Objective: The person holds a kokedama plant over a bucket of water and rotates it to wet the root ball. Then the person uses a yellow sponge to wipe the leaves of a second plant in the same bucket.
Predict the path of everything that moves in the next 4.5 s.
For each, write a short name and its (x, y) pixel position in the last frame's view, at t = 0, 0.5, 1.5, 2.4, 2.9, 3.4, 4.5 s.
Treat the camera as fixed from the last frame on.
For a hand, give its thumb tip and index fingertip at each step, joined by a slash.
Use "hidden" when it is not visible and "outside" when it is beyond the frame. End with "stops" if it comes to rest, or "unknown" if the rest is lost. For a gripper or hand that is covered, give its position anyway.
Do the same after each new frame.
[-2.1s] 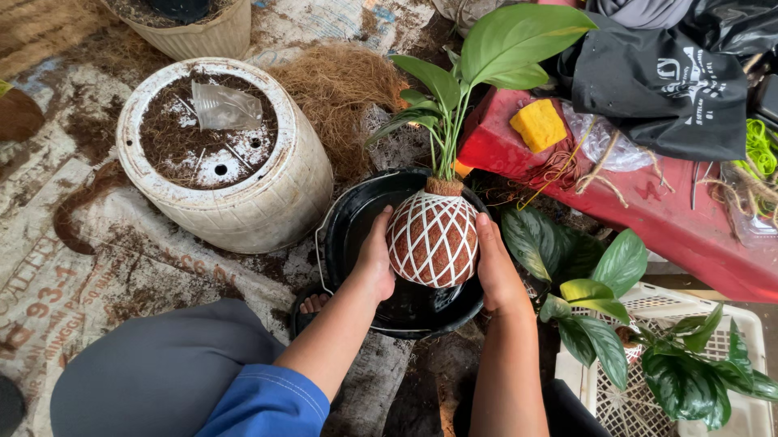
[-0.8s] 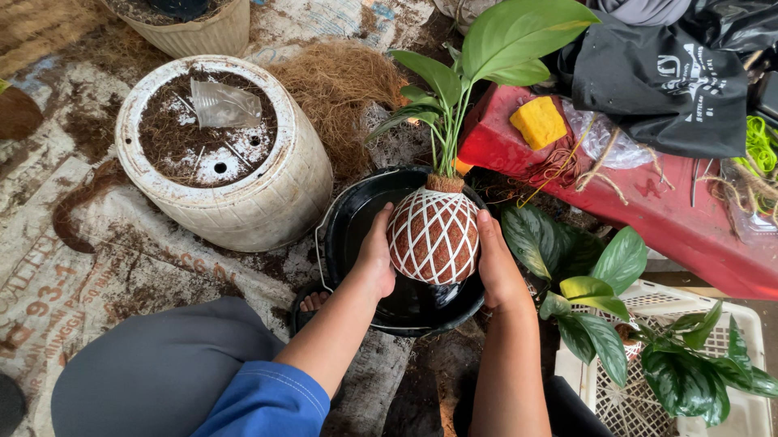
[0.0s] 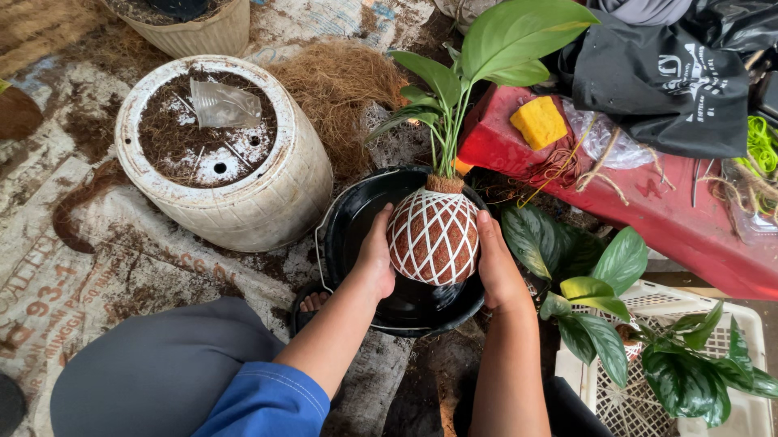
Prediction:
left hand: (386, 207)/(403, 217) (387, 207)/(406, 213) (392, 200)/(398, 202) (407, 204)/(415, 193) (400, 207)/(411, 198) (402, 202)/(412, 197) (393, 205)/(427, 210)
right hand: (487, 214)/(467, 211) (487, 214)/(467, 211) (496, 208)/(465, 205) (495, 208)/(455, 198) (492, 208)/(457, 202) stops

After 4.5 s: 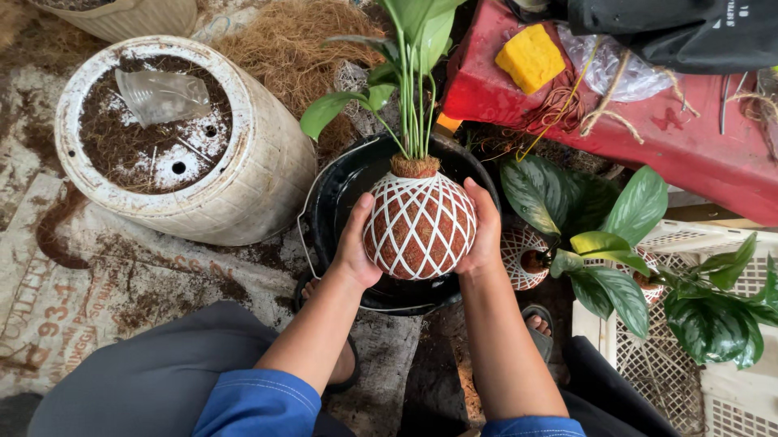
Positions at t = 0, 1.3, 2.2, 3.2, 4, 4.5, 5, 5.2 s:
kokedama plant with white string netting: (419, 222) (406, 201) (432, 205) (407, 220) (409, 238) (419, 212) (413, 210) (414, 203)
left hand: (363, 197)/(407, 192) (356, 203)/(373, 166) (385, 205)/(381, 158) (357, 189)/(376, 171) (364, 193)/(384, 193) (356, 180)/(370, 163) (399, 220)/(371, 165) (394, 210)/(371, 162)
right hand: (472, 181)/(437, 184) (484, 178)/(454, 179) (511, 178)/(448, 164) (457, 185)/(434, 171) (457, 194)/(426, 193) (465, 189)/(433, 180) (473, 181)/(430, 176) (480, 169)/(429, 164)

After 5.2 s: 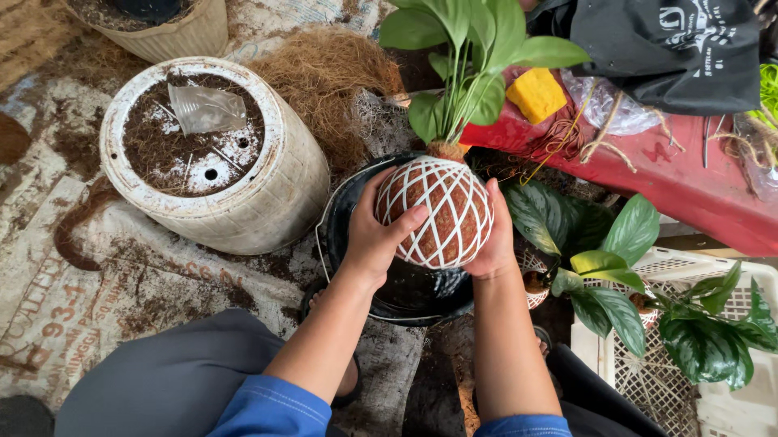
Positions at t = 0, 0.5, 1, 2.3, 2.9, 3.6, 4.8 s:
kokedama plant with white string netting: (435, 209) (433, 187) (431, 183) (432, 203) (432, 199) stops
left hand: (422, 210)/(398, 170) (417, 177)/(397, 150) (403, 174)/(395, 145) (422, 215)/(404, 174) (429, 227)/(382, 160) (429, 246)/(400, 159) (411, 240)/(396, 148)
right hand: (496, 181)/(448, 175) (487, 162)/(448, 154) (488, 154)/(452, 149) (436, 224)/(456, 167) (433, 245)/(469, 160) (458, 221)/(482, 152) (492, 189)/(443, 164)

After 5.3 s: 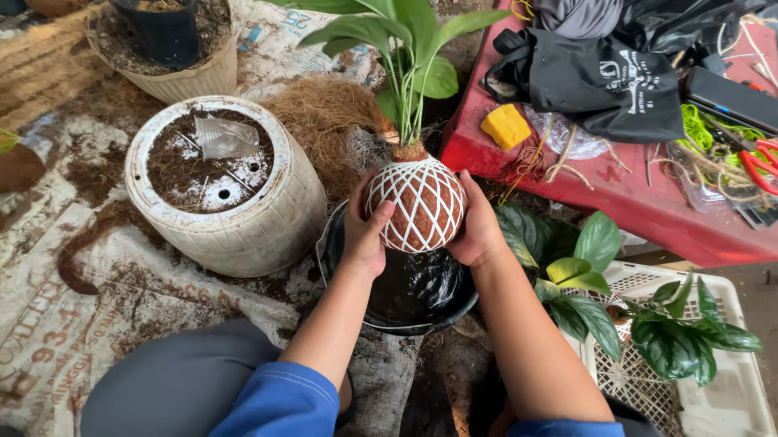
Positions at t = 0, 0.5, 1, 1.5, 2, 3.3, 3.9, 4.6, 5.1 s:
kokedama plant with white string netting: (416, 202) (432, 224) (415, 225) (421, 220) (426, 218) (422, 206) (429, 213) stops
left hand: (391, 208)/(377, 171) (389, 202)/(400, 188) (373, 194)/(391, 197) (380, 188)/(401, 191) (383, 187)/(397, 192) (377, 183)/(386, 184) (392, 190)/(405, 187) (394, 186)/(412, 180) (392, 182)/(400, 184)
right hand: (465, 175)/(430, 179) (482, 197)/(446, 197) (467, 201)/(436, 204) (471, 202)/(444, 202) (470, 196)/(446, 195) (468, 183)/(443, 180) (488, 180)/(441, 184) (479, 191)/(438, 189) (480, 194)/(442, 190)

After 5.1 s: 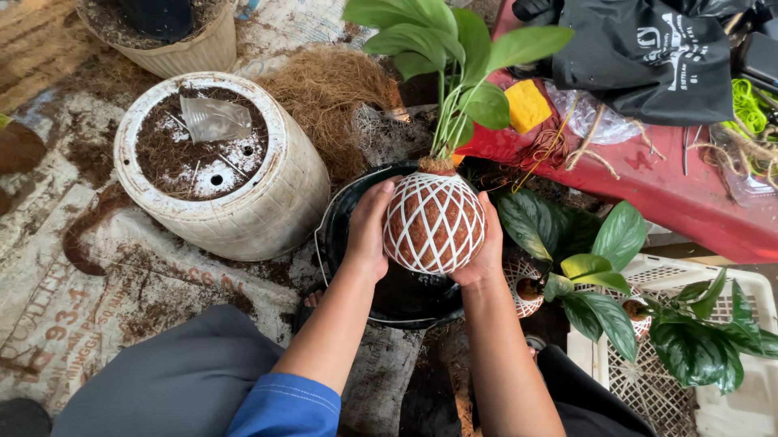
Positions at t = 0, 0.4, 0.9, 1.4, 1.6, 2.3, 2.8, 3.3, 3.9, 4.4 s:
left hand: (388, 184)/(400, 182) (412, 214)/(405, 184) (387, 203)/(399, 181) (412, 199)/(402, 182) (412, 195)/(393, 178) (380, 202)/(408, 191) (385, 198)/(406, 193) (394, 202)/(395, 192) (391, 209)/(392, 189) (373, 199)/(391, 180)
right hand: (486, 195)/(445, 189) (507, 182)/(448, 184) (473, 187)/(441, 190) (477, 191)/(441, 186) (495, 188)/(453, 184) (470, 185)/(453, 171) (492, 183)/(465, 165) (472, 195)/(437, 198) (471, 197)/(440, 196) (482, 194)/(439, 195)

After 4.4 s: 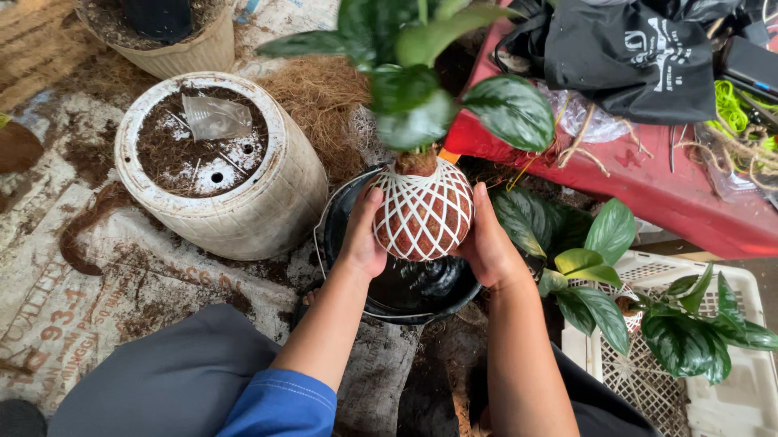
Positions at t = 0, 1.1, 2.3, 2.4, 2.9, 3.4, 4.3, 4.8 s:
left hand: (376, 191)/(393, 173) (412, 200)/(395, 176) (382, 182)/(410, 188) (373, 179)/(402, 180) (384, 186)/(405, 174) (380, 185)/(401, 176) (365, 173)/(393, 174) (370, 172)/(391, 174)
right hand: (482, 187)/(440, 189) (476, 181)/(457, 170) (475, 180)/(441, 185) (483, 179)/(448, 182) (455, 215)/(461, 162) (442, 209)/(450, 167) (401, 243)/(445, 171) (406, 242)/(451, 166)

